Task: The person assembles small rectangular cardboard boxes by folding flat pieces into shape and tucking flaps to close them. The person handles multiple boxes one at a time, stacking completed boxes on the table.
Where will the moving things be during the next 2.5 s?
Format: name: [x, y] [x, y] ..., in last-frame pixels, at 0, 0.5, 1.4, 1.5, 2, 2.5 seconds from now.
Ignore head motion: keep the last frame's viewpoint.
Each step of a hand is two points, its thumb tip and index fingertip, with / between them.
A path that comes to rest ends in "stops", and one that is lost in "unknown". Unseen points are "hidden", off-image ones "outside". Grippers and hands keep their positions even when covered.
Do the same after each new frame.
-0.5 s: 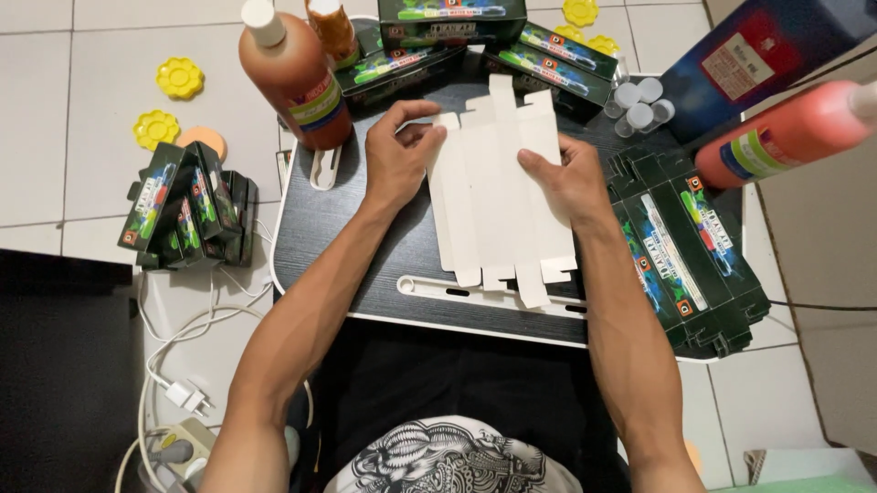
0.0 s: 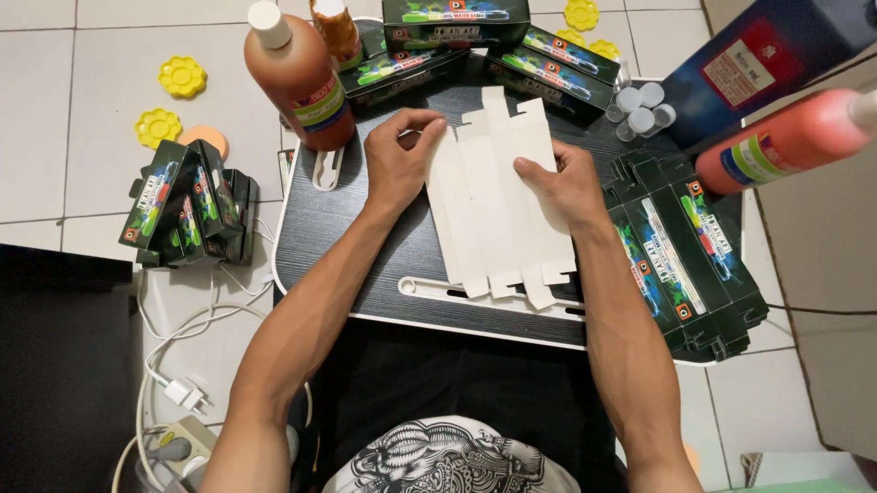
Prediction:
left hand: [441, 121]/[440, 111] [463, 152]/[460, 133] [482, 163]/[470, 144] [479, 161]/[472, 144] [468, 149]/[462, 144] [463, 155]/[456, 160]

